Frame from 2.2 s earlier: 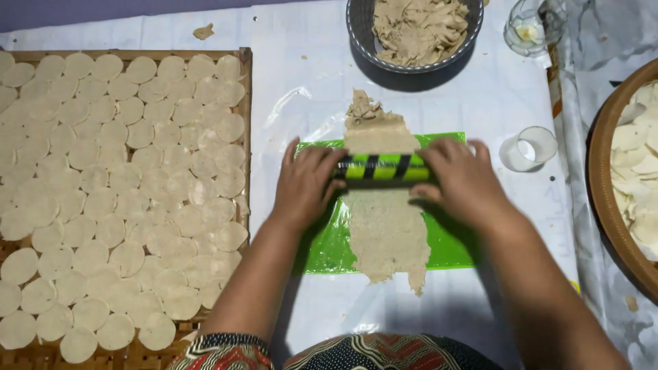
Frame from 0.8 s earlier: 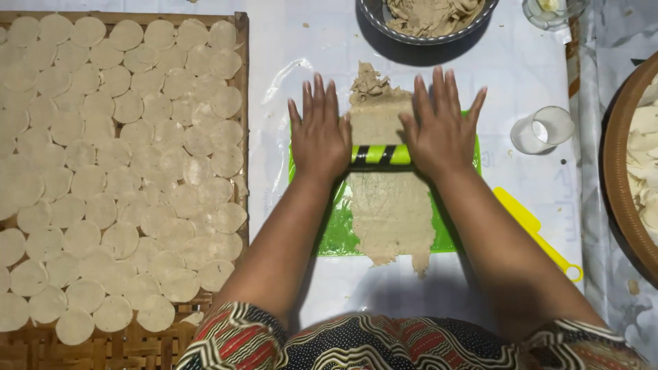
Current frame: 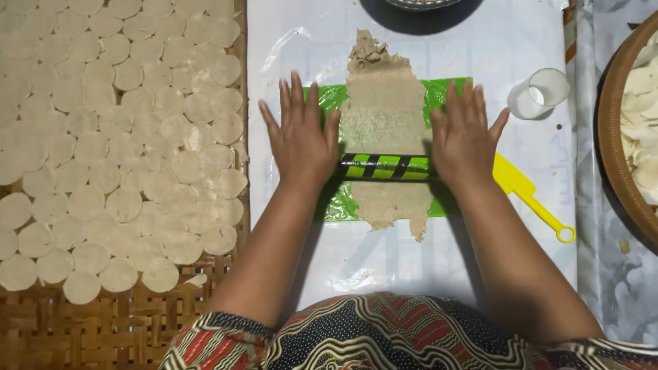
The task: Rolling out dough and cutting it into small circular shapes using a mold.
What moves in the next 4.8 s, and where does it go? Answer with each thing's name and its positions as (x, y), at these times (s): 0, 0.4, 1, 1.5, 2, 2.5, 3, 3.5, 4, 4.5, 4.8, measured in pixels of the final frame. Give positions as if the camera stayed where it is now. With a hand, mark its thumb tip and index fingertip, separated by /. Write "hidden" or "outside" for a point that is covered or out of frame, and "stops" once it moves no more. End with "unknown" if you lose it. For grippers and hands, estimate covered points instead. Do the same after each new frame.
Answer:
green and black striped rolling pin: (385, 168) (384, 182) (383, 231) (381, 237) (370, 181) (368, 164) (367, 96) (366, 103) (369, 113) (316, 132) (316, 146)
yellow plastic spatula: (529, 197) (529, 197) (529, 197) (529, 197) (529, 197) (529, 197) (529, 197) (529, 197) (514, 201) (493, 200) (397, 229)
left hand: (340, 111)/(314, 86) (346, 137)/(334, 109) (354, 227)/(341, 194) (325, 246)/(337, 223) (343, 172)/(329, 144) (328, 186)/(309, 152) (324, 59)/(302, 30) (322, 67)/(304, 37) (334, 131)/(331, 91) (305, 171)/(274, 146) (305, 191)/(277, 161)
right hand: (433, 110)/(452, 85) (411, 128)/(425, 106) (410, 219)/(426, 183) (432, 246)/(426, 216) (394, 164)/(416, 130) (410, 182)/(417, 153) (397, 56)/(412, 38) (398, 67)/(415, 48) (495, 189)/(511, 173) (486, 200)/(492, 188) (360, 229)/(361, 228)

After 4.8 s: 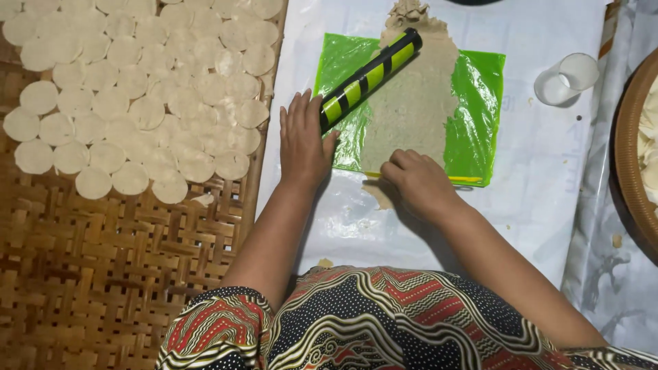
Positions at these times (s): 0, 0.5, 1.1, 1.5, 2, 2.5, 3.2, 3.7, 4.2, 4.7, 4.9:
green and black striped rolling pin: (362, 86) (347, 84) (357, 73) (326, 62) (320, 61) (305, 68) (298, 75) (299, 80) (379, 95) (374, 99) (371, 96)
yellow plastic spatula: (427, 178) (459, 183) (517, 70) (439, 20) (493, 33) hidden hidden (516, 107) stops
lumpy dough trimming: (413, 17) (413, 17) (413, 17) (413, 17) (413, 17) (413, 17) outside (359, 94) (354, 80) stops
left hand: (338, 134)/(319, 97) (358, 190)/(359, 172) (335, 117)/(319, 88) (331, 104)/(307, 87) (325, 101)/(304, 84) (305, 107)/(291, 86) (301, 122)/(292, 95) (300, 123)/(288, 98) (343, 141)/(343, 98) (342, 72)/(338, 50) (341, 53)/(332, 26)
right hand: (385, 179)/(386, 179) (420, 176)/(410, 179) (483, 74)/(483, 66) (406, 42)/(406, 33) (458, 46)/(454, 49) (462, 49)/(475, 32) outside (333, 145)/(347, 114) (406, 118)/(387, 67) (377, 113)/(393, 82) (379, 109)/(402, 101)

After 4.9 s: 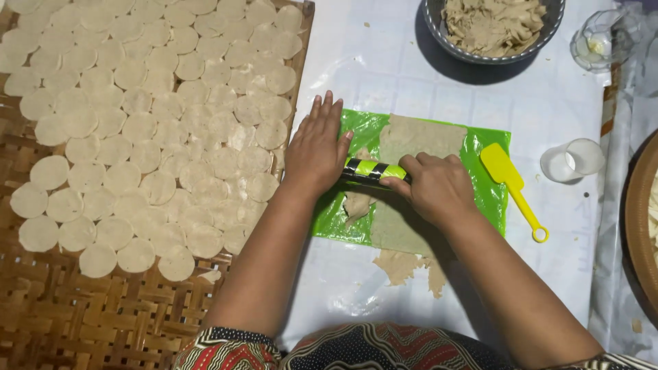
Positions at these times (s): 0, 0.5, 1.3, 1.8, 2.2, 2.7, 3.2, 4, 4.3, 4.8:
green and black striped rolling pin: (378, 174) (380, 161) (382, 152) (386, 168) (384, 180) (387, 156) (387, 174) (380, 238) (381, 225) (384, 146)
left hand: (349, 131)/(338, 103) (344, 132)/(336, 106) (359, 111)/(345, 90) (348, 189)/(351, 152) (359, 165)/(354, 139) (359, 122)/(353, 92) (358, 111)/(343, 80) (331, 245)/(343, 217) (335, 233)/(344, 207) (357, 112)/(346, 86)
right hand: (385, 181)/(407, 170) (383, 166)/(407, 153) (407, 119)/(419, 122) (416, 193)/(422, 161) (408, 175)/(425, 148) (409, 124)/(428, 97) (423, 119)/(440, 98) (406, 254)/(415, 223) (421, 244)/(423, 215) (412, 125)/(431, 107)

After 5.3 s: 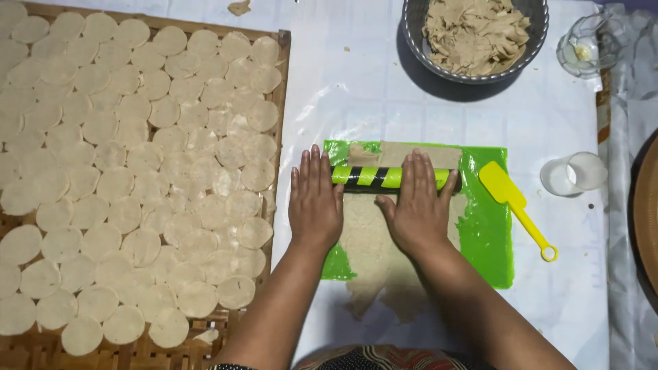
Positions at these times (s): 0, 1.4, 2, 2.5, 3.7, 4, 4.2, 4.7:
green and black striped rolling pin: (380, 179) (386, 161) (385, 149) (387, 201) (385, 276) (380, 283) (383, 260) (380, 209)
left hand: (340, 184)/(324, 154) (357, 129)/(342, 101) (349, 91)/(332, 64) (355, 150)/(330, 114) (353, 296)/(343, 260) (343, 301)/(343, 270) (343, 277)/(343, 247) (347, 166)/(330, 134)
right hand: (378, 195)/(407, 161) (407, 133)/(418, 113) (417, 166)/(416, 136) (417, 160)/(430, 130) (404, 286)/(423, 245) (418, 293)/(415, 263) (418, 274)/(419, 246) (403, 165)/(424, 129)

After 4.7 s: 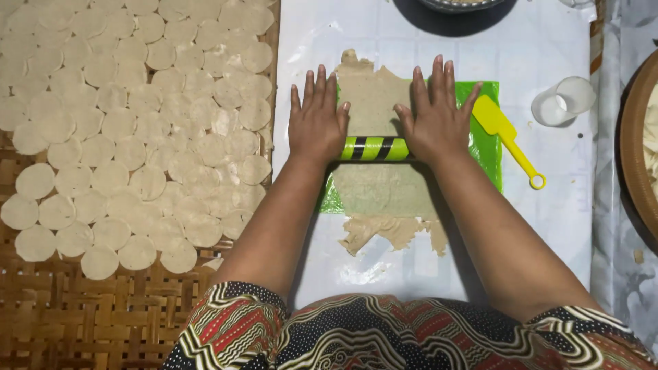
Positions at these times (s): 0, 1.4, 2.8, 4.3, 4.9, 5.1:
green and black striped rolling pin: (377, 149) (380, 63) (387, 162) (391, 171) (481, 157) (482, 158)
yellow plastic spatula: (508, 140) hidden (422, 82) (439, 190) (506, 187) (505, 188)
thin dough trimming: (363, 68) (363, 68) (363, 68) (380, 71) (335, 74) (341, 98)
left hand: (344, 105)/(328, 75) outside (362, 161)/(358, 134) (356, 64)/(358, 61) (323, 70)/(324, 65) (323, 92)/(324, 89)
right hand: (399, 102)/(420, 68) (393, 34)/(409, 44) (411, 89)/(407, 94) (421, 211)/(431, 184) (482, 198)/(504, 189) (482, 198)/(503, 190)

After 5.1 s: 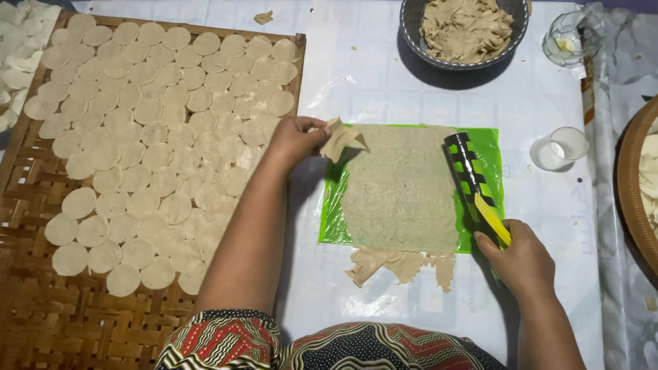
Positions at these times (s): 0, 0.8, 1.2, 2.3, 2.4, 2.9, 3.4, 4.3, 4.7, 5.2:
green and black striped rolling pin: (479, 198) (471, 195) (471, 195) (471, 195) (471, 195) (471, 195) (471, 195) (471, 195) (467, 191) (371, 208)
yellow plastic spatula: (502, 230) (500, 230) (447, 259) (438, 253) (471, 261) (474, 288) (382, 275) (555, 248) (534, 246) (534, 246)
thin dough trimming: (342, 140) (335, 153) (340, 151) stops
ragged dough strip: (400, 266) (400, 266) (400, 266) (400, 266) (400, 266) (399, 265) (362, 263) (337, 214) (339, 213) (340, 228)
left hand: (326, 134)/(327, 130) (329, 167)/(308, 143) (355, 264)/(341, 253) (359, 274)/(363, 259) (361, 275)/(363, 260) (367, 278)/(362, 266) (379, 268)/(363, 248) (334, 200)/(332, 186) (330, 202)/(327, 195) (319, 179)/(321, 159)
right hand: (480, 238)/(503, 231) (471, 233)/(510, 203) (443, 264)/(450, 256) (423, 248)/(427, 249) (454, 254)/(457, 258) (466, 279)/(480, 286) (391, 288)/(387, 264) (542, 252)/(557, 238) (472, 217)/(495, 199) (384, 222)/(375, 193)

